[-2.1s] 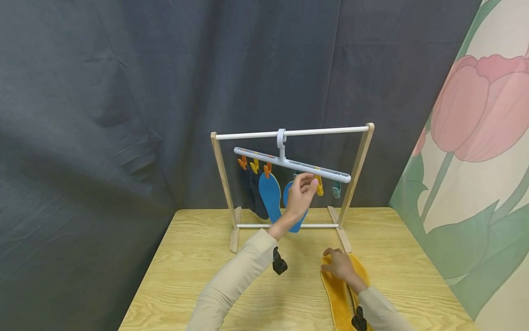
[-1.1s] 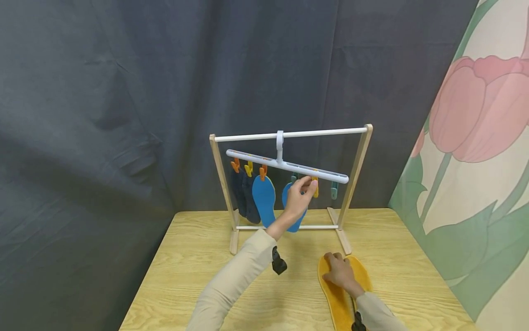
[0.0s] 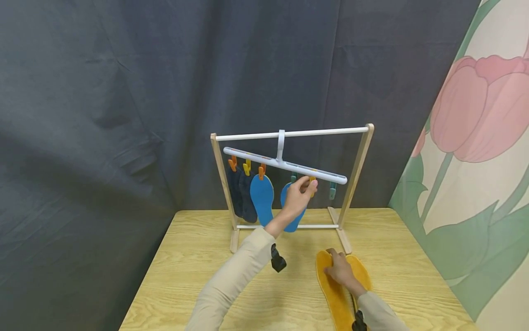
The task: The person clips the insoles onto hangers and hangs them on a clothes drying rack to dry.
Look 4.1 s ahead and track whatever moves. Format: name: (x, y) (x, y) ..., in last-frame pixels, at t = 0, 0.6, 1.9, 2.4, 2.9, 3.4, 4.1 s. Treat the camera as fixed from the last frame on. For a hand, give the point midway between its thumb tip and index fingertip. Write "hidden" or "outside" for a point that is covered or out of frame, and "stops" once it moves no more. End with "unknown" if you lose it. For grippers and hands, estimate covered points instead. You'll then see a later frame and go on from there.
yellow insole: (334, 291) (333, 288) (325, 270) (319, 260) (317, 253) (315, 248) (313, 241)
right hand: (332, 261) (332, 257) (329, 241) (325, 234) (323, 228) (320, 223) (318, 216)

